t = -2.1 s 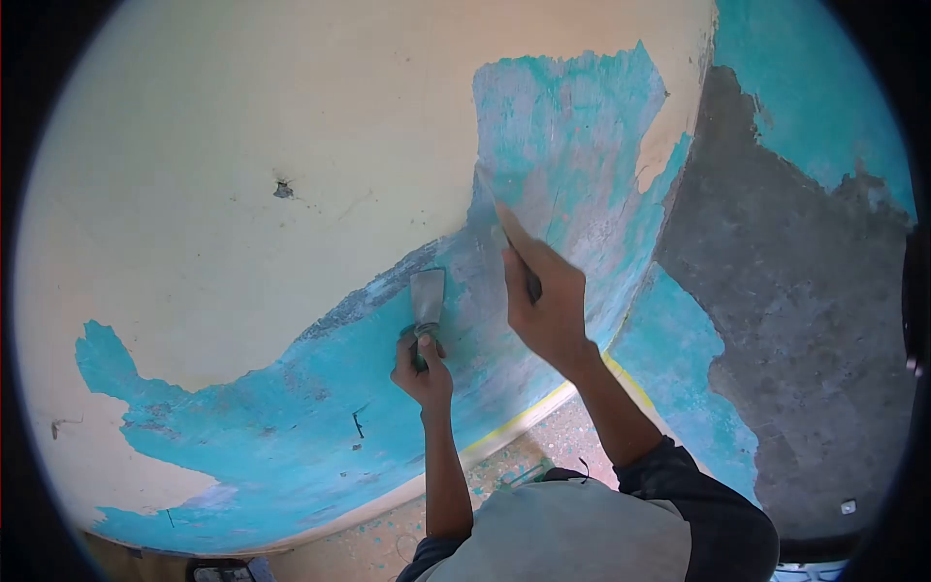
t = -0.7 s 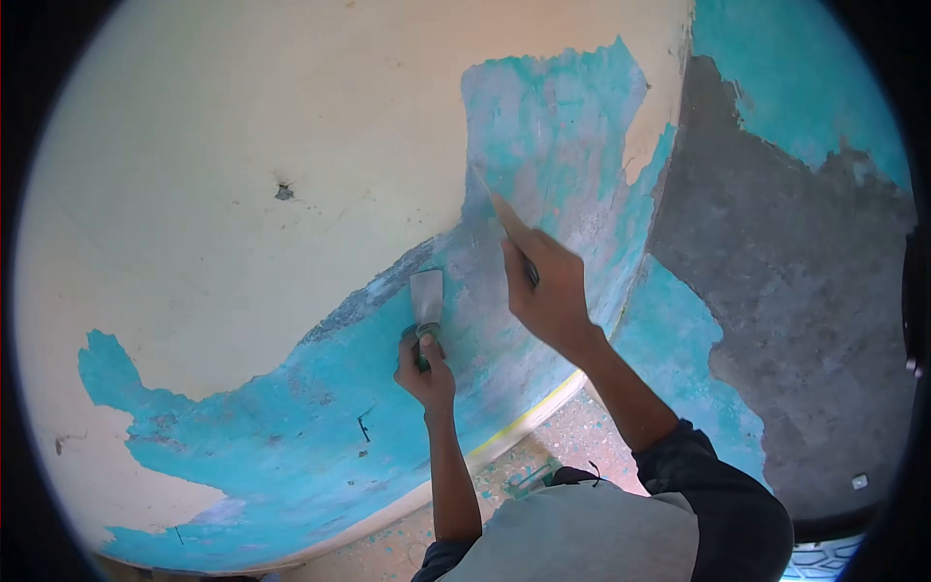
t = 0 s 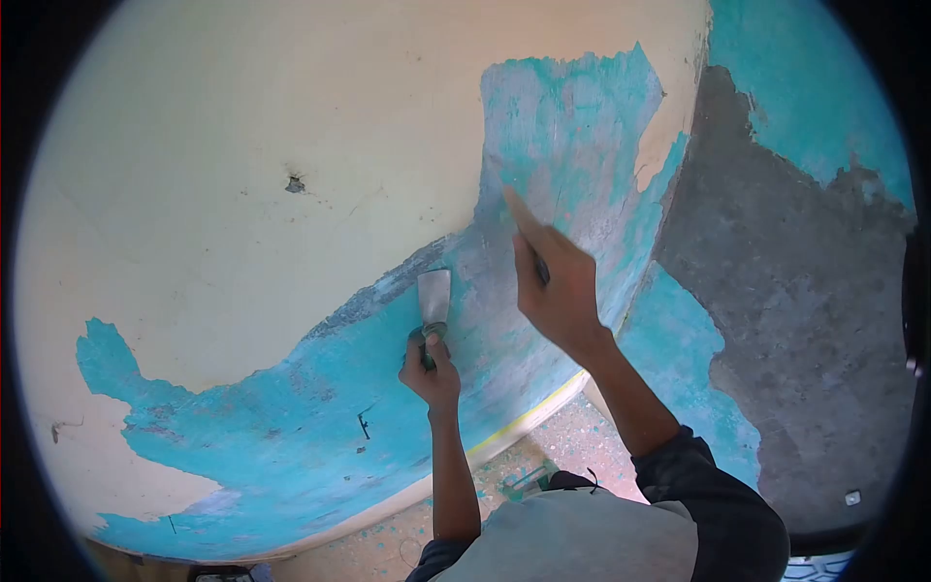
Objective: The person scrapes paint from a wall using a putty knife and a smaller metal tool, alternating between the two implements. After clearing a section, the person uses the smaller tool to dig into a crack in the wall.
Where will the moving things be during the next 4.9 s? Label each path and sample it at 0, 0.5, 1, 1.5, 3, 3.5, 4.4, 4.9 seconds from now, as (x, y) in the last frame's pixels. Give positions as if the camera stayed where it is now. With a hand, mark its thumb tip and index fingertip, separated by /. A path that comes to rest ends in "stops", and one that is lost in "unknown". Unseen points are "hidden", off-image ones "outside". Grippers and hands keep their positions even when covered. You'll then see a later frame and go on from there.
small thin metal scraper: (518, 223) (521, 183) (523, 222) (519, 186) (518, 147) (520, 174) (515, 242) (514, 246)
right hand: (519, 246)/(511, 196) (526, 206)/(512, 149) (525, 237)/(514, 184) (525, 212)/(510, 154) (528, 171)/(510, 107) (527, 194)/(512, 138) (516, 261)/(509, 207) (516, 260)/(507, 213)

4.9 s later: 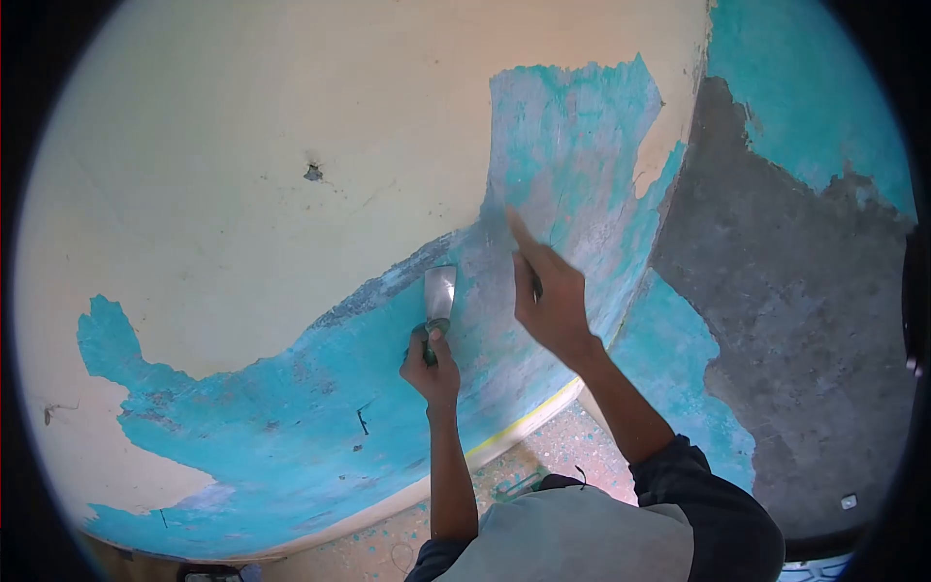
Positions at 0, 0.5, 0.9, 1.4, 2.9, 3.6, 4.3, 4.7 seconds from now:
small thin metal scraper: (518, 243) (520, 221) (523, 222) (522, 240) (506, 262) (504, 271) (509, 273) (511, 259)
right hand: (519, 257)/(512, 211) (525, 244)/(513, 193) (525, 245)/(516, 189) (523, 257)/(512, 205) (507, 279)/(501, 228) (503, 287)/(499, 237) (512, 284)/(504, 238) (511, 271)/(504, 222)

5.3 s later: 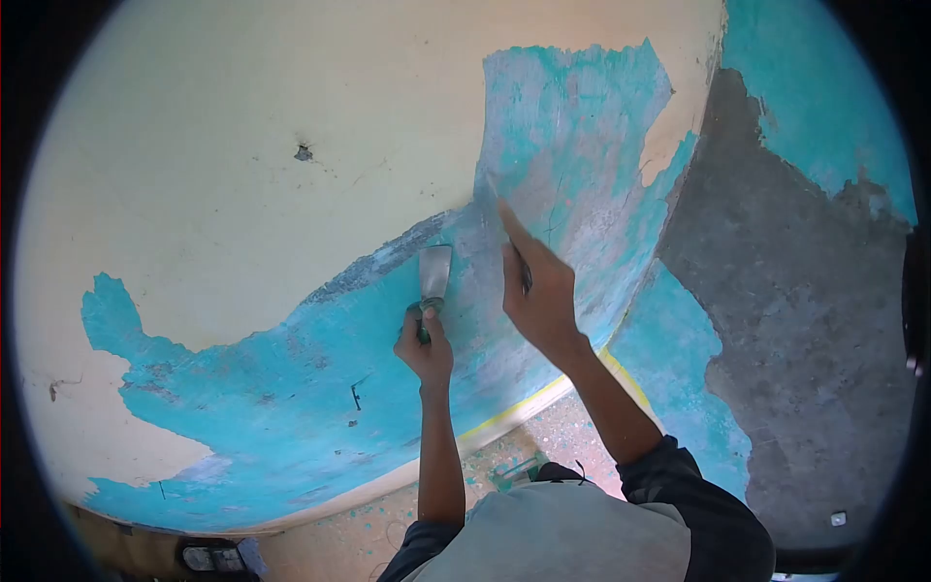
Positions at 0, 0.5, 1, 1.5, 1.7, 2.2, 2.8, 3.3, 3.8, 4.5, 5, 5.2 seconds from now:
small thin metal scraper: (509, 236) (499, 245) (499, 218) (507, 189) (499, 247) (498, 210) (507, 236) (502, 234) (502, 202) (506, 232) (503, 211) (508, 206)
right hand: (507, 252)/(504, 202) (503, 256)/(495, 214) (503, 238)/(496, 187) (511, 207)/(506, 157) (496, 263)/(495, 214) (500, 237)/(497, 183) (506, 252)/(506, 199) (500, 251)/(496, 197) (504, 226)/(500, 170) (508, 242)/(502, 193) (506, 230)/(502, 179) (509, 223)/(504, 173)

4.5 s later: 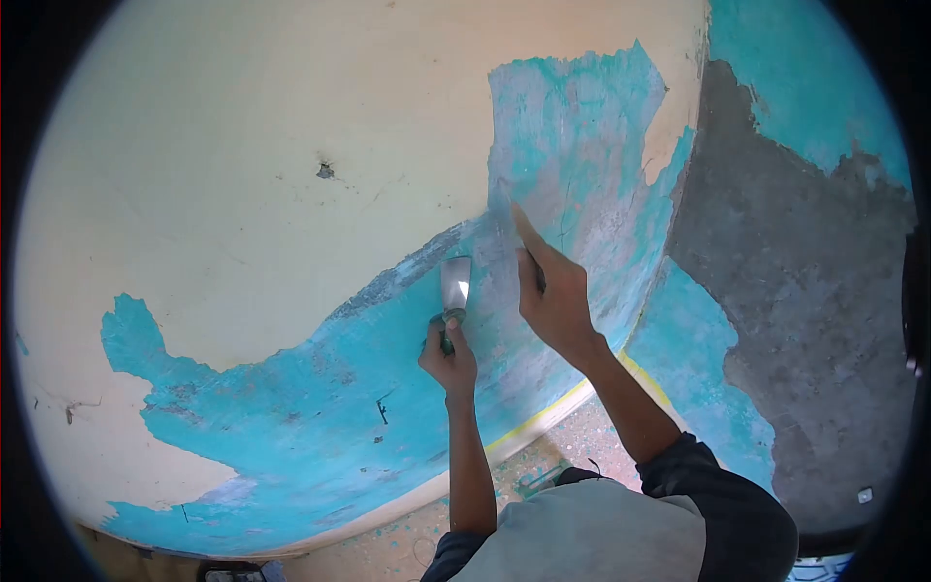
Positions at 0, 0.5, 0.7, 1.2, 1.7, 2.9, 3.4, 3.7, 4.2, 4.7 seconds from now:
small thin metal scraper: (522, 237) (518, 217) (522, 212) (518, 219) (521, 190) (523, 167) (522, 206) (523, 213) (523, 187) (524, 206)
right hand: (524, 247)/(515, 201) (522, 236)/(514, 187) (524, 229)/(516, 181) (521, 236)/(514, 186) (524, 210)/(514, 154) (527, 189)/(517, 134) (527, 222)/(513, 168) (527, 229)/(515, 176) (528, 207)/(515, 152) (526, 226)/(519, 168)

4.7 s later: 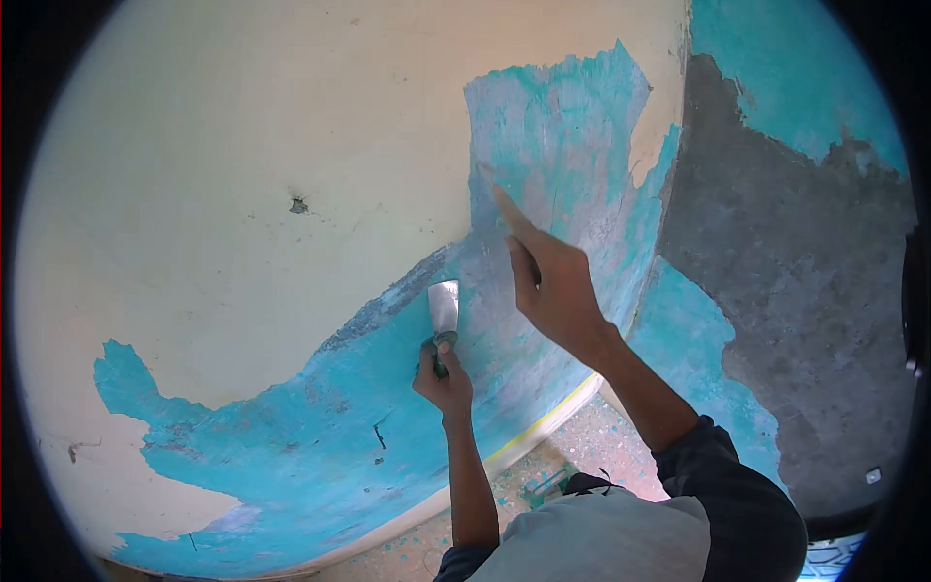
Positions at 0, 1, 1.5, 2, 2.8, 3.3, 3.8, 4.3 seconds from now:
green-handled putty knife: (444, 330) (444, 330) (444, 330) (443, 329) (468, 367) (587, 338) (603, 330) (607, 341)
small thin metal scraper: (509, 226) (507, 174) (505, 208) (510, 207) (551, 336) (611, 358) (613, 363) (582, 351)
left hand: (438, 341)/(445, 346) (437, 340)/(446, 350) (437, 340)/(446, 346) (440, 341)/(443, 338) (461, 380)/(484, 379) (578, 342)/(599, 344) (595, 338)/(608, 345) (600, 350)/(601, 356)
right hand: (512, 247)/(501, 187) (513, 199)/(494, 136) (510, 221)/(492, 164) (514, 229)/(498, 167) (563, 351)/(562, 309) (612, 372)/(630, 335) (639, 359)/(645, 335) (609, 357)/(607, 345)

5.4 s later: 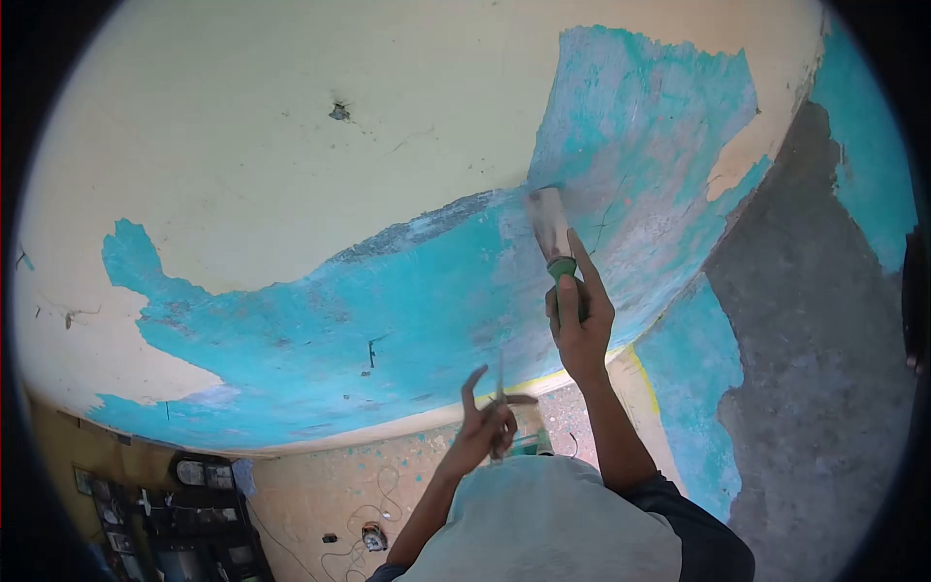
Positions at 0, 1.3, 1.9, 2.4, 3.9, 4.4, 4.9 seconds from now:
green-handled putty knife: (560, 259) (556, 247) (566, 228) (572, 207) (572, 206) (605, 122) (585, 174)
small thin metal scraper: (499, 399) (411, 323) stops
left hand: (503, 407)/(488, 372) (417, 340)/(405, 305) (411, 340)/(401, 305) stops
right hand: (565, 277)/(571, 233) (557, 268)/(573, 222) (566, 247)/(580, 198) (571, 228)/(583, 181) (571, 228)/(585, 178) (606, 147)/(613, 102) (581, 205)/(598, 150)

